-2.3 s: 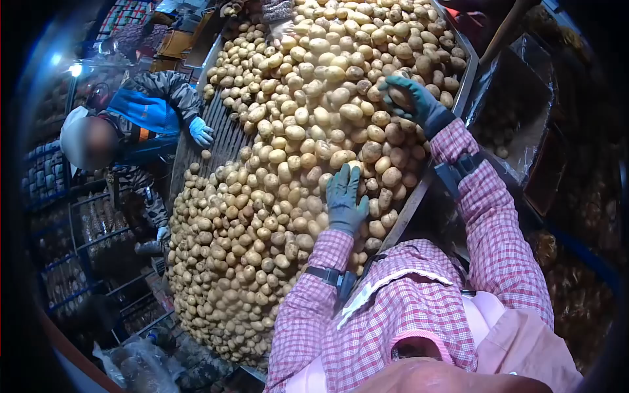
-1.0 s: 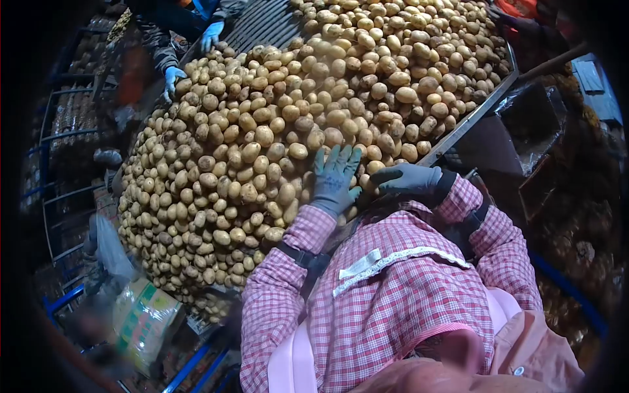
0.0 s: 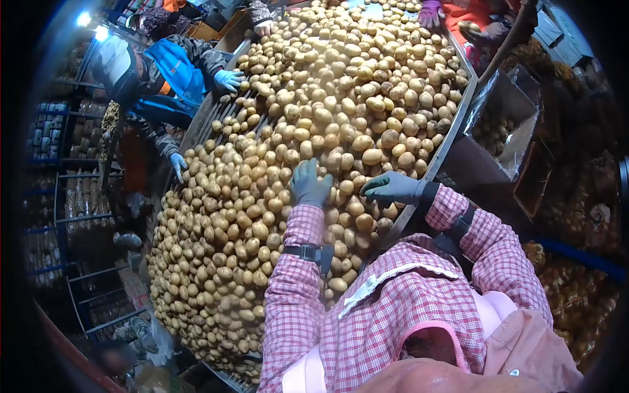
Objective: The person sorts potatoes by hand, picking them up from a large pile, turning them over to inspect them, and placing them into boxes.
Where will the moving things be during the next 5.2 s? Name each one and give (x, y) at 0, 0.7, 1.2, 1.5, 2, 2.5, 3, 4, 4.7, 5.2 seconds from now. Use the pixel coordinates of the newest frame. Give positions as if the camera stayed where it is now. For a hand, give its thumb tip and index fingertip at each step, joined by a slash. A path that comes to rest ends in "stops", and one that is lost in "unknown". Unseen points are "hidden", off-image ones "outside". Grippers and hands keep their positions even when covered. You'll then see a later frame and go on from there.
tan oval potato: hidden hidden hidden hidden hidden (362, 52) (373, 77) (379, 154) (362, 212) (380, 211)
left hand: (329, 178)/(315, 160) (301, 186)/(288, 171) (316, 186)/(303, 171) (317, 185)/(304, 172) (316, 182)/(305, 169) (316, 181)/(305, 169) (316, 184)/(305, 171) (318, 185)/(304, 174) (293, 240)/(274, 228) (262, 202)/(248, 191)
right hand: (368, 196)/(363, 197) (360, 139)/(355, 143) (360, 84)/(356, 84) (363, 56)/(363, 53) (345, 54)/(344, 47) (356, 45)/(350, 47) (365, 70)/(359, 70) (371, 142)/(359, 143) (354, 200)/(345, 206) (369, 205)/(361, 203)

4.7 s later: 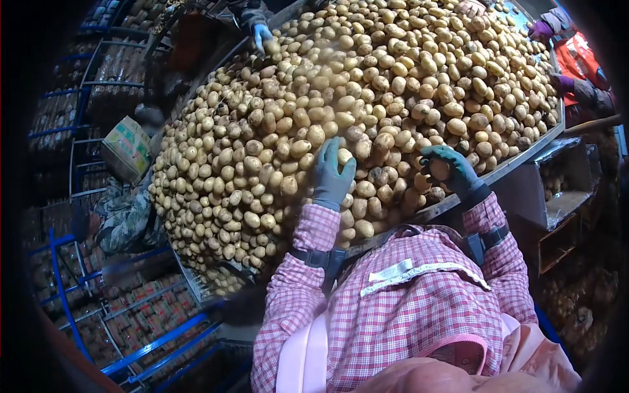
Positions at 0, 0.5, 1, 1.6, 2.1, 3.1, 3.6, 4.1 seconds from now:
tan oval potato: (439, 169) (445, 179) (451, 167) (463, 148) (461, 146) (509, 175) hidden hidden
round tan potato: hidden hidden hidden hidden (377, 43) (510, 157) hidden hidden
left hand: (353, 160)/(340, 138) (334, 108)/(324, 92) (403, 90)/(392, 63) (354, 42)/(347, 33) (372, 40)/(380, 36) (448, 172)/(451, 151) (420, 160)/(420, 146) (380, 164)/(367, 128)
right hand: (438, 153)/(425, 153) (438, 168)/(431, 162) (444, 157)/(438, 150) (459, 132)/(451, 137) (456, 122)/(445, 129) (522, 149)/(511, 149) (575, 157)/(576, 151) (414, 181)/(405, 175)

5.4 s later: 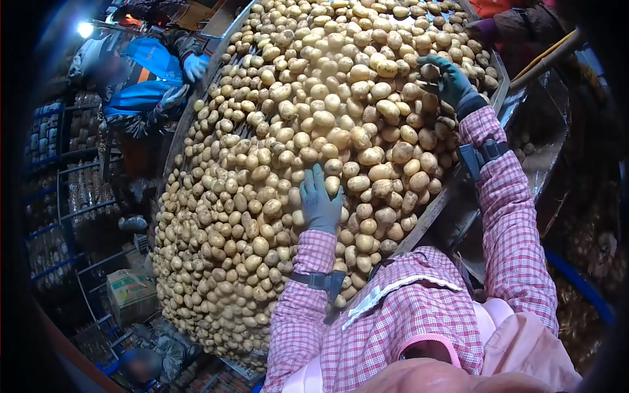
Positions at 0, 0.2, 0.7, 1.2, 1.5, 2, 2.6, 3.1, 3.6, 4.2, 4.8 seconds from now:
small tan potato: (429, 72) (429, 73) (428, 77) (427, 81) (495, 197) (492, 252) hidden hidden hidden hidden hidden
small pale potato: hidden hidden hidden (409, 65) (486, 179) (483, 248) hidden hidden hidden hidden hidden
large brownish oval potato: hidden hidden hidden hidden hidden hidden hidden hidden hidden (396, 147) (368, 221)
right hand: (424, 61)/(418, 60) (384, 50)/(382, 48) (353, 62)/(353, 57) (417, 68)/(404, 60) (493, 175)/(479, 170) (487, 237)/(486, 232) (407, 162)/(404, 157) (400, 141)/(397, 133) (404, 142)/(397, 133) (400, 131)/(387, 133) (378, 204)/(361, 221)

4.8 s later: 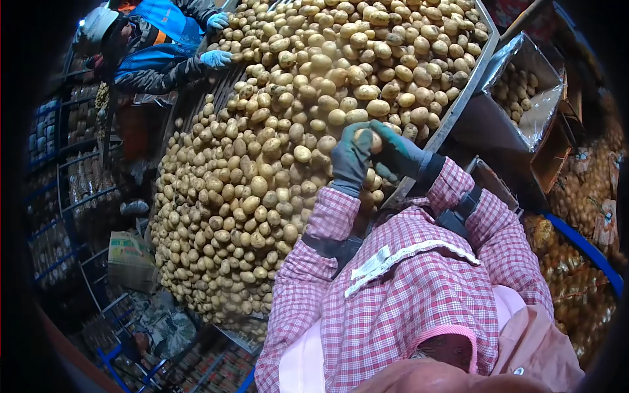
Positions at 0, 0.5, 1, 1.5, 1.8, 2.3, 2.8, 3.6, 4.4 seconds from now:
large brownish oval potato: (368, 140) (409, 142) (550, 139) hidden hidden hidden hidden hidden hidden
yellow oblong potato: hidden hidden hidden hidden hidden (387, 106) (390, 101) (395, 92) (398, 152)
left hand: (372, 134)/(365, 124) (356, 129)/(355, 121) (319, 131)/(313, 119) (296, 153)/(287, 143) (288, 161)/(280, 151) (329, 125)/(294, 103) (329, 59)/(298, 45) (298, 120)/(262, 104) (314, 163)/(300, 152)
right hand: (376, 122)/(360, 143) (411, 124)/(396, 132) (556, 132)/(552, 129) (444, 95)/(438, 88) (372, 113)/(372, 99) (387, 111)/(375, 99) (347, 126)/(335, 112) (381, 79)/(371, 80) (383, 141)/(373, 143)

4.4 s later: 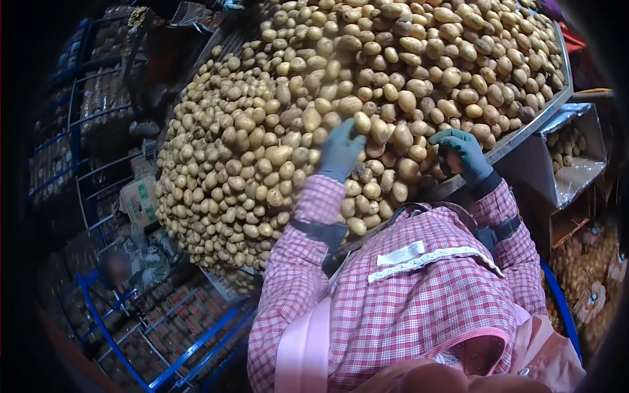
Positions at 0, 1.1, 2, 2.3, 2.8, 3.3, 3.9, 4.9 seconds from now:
yellow oblong potato: (454, 161) (410, 167) (439, 188) (439, 185) (415, 188) (467, 191) (509, 231) (587, 191)
large yellow potato: hidden hidden hidden (313, 123) (336, 138) (363, 151) (363, 151) hidden
left hand: (364, 137)/(352, 120) (384, 154)/(379, 122) (326, 123)/(312, 108) (317, 131)/(313, 107) (324, 149)/(327, 116) (336, 136)/(327, 117) (302, 151)/(300, 137) (274, 172)/(269, 160)
right hand: (444, 144)/(433, 142) (399, 158)/(386, 138) (432, 167)/(415, 164) (431, 164)/(414, 162) (405, 168)/(388, 168) (470, 176)/(454, 168) (514, 215)/(509, 204) (595, 188)/(594, 181)

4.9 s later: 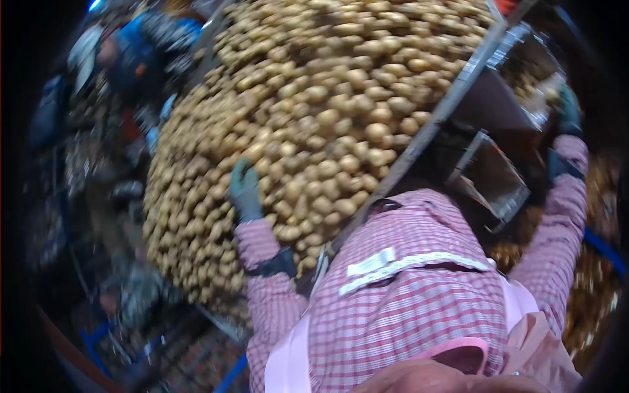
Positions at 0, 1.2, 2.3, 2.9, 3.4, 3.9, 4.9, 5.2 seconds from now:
blemished pale potato: hidden hidden (301, 102) (389, 94) (481, 177) hidden hidden hidden
left hand: (250, 171)/(243, 161) (292, 126)/(285, 117) (290, 101)/(299, 88) (300, 111)/(301, 93) (337, 126)/(332, 108) (324, 123)/(336, 112) (293, 94)/(265, 82) (220, 158)/(202, 160)
right hand: (558, 88)/(554, 84) (364, 126)/(357, 133) (340, 98)/(328, 107) (389, 99)/(380, 95) (483, 141)/(478, 133) (357, 110)/(344, 118) (351, 89)/(338, 95) (343, 103)/(332, 111)

